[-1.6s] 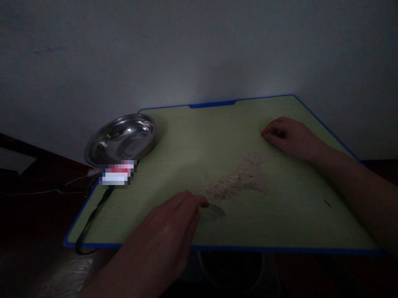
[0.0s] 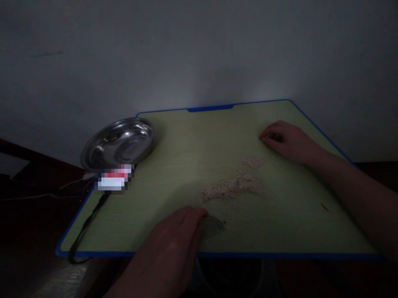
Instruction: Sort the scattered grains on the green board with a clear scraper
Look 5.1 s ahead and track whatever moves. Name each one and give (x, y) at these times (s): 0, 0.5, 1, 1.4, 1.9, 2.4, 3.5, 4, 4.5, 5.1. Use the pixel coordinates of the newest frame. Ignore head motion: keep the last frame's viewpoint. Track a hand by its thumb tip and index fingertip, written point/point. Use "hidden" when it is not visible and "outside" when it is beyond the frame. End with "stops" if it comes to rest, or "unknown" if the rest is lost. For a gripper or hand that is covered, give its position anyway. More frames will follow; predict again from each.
clear semicircular plastic scraper: (210, 225) (209, 213) (210, 221) (210, 225) (217, 241) (233, 240) (198, 179) (192, 180) (193, 180) (188, 195)
left hand: (192, 230)/(208, 217) (196, 213)/(208, 204) (192, 223)/(211, 211) (193, 226)/(211, 215) (195, 245)/(219, 226) (211, 249)/(231, 236) (188, 180)/(194, 171) (186, 182)/(192, 175) (184, 182)/(190, 173) (177, 195)/(186, 186)

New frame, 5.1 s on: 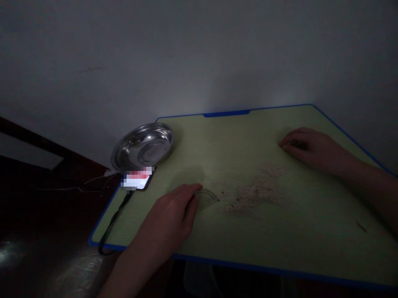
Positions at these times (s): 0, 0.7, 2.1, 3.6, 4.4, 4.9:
clear semicircular plastic scraper: (206, 199) (220, 218) (231, 219) (209, 197) (228, 200) (232, 215)
left hand: (196, 198)/(203, 189) (210, 214)/(221, 210) (224, 221)/(233, 214) (203, 195)/(206, 190) (222, 196)/(229, 191) (221, 210)/(229, 209)

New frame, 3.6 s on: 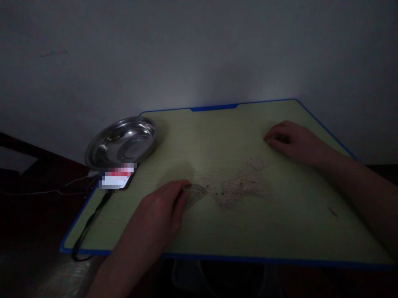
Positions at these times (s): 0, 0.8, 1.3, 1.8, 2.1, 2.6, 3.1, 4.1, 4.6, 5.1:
clear semicircular plastic scraper: (194, 194) (213, 196) (216, 211) (214, 219) (213, 218) (215, 218) (219, 227) (211, 221) (219, 231) (213, 221)
left hand: (187, 192)/(191, 187) (206, 192)/(214, 187) (204, 207)/(213, 204) (203, 220)/(215, 215) (204, 216)/(214, 211) (205, 215)/(214, 211) (210, 223)/(220, 222) (201, 221)/(210, 213) (204, 230)/(216, 225) (201, 219)/(210, 214)

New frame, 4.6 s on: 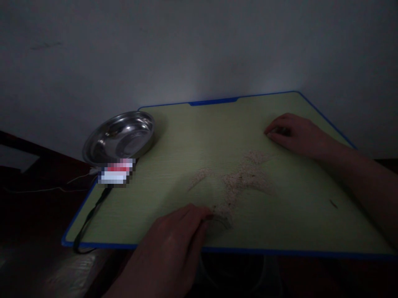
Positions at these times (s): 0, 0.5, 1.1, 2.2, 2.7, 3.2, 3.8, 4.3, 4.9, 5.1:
clear semicircular plastic scraper: (217, 224) (211, 214) (213, 219) (215, 215) (216, 224) (222, 233) (200, 218) (193, 214) (208, 212) (210, 216)
left hand: (203, 223)/(215, 218) (199, 213)/(208, 207) (199, 218)/(212, 214) (198, 211)/(211, 205) (196, 223)/(215, 214) (202, 231)/(222, 219) (191, 223)/(201, 211) (184, 220)/(191, 210) (197, 214)/(205, 203) (200, 218)/(210, 208)

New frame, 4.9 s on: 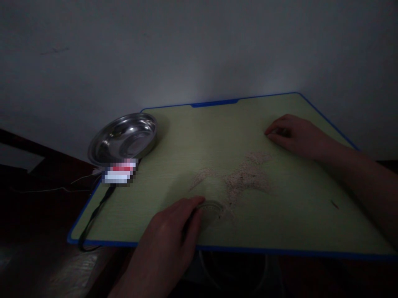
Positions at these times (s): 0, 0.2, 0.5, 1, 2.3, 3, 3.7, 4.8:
clear semicircular plastic scraper: (210, 211) (211, 215) (209, 219) (208, 221) (211, 227) (214, 229) (220, 235) (211, 225)
left hand: (199, 212)/(207, 202) (202, 216)/(212, 207) (197, 220)/(208, 209) (196, 219)/(207, 209) (197, 227)/(209, 217) (200, 229)/(212, 219) (207, 230)/(220, 226) (199, 223)/(211, 213)

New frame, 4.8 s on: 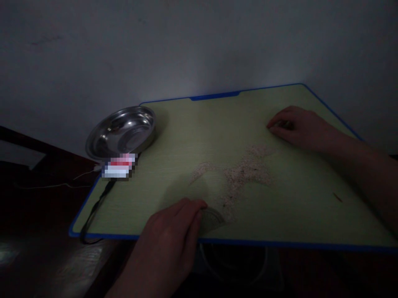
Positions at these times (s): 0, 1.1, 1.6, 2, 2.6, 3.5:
clear semicircular plastic scraper: (211, 219) (218, 221) (217, 215) (215, 212) (216, 211) (206, 215)

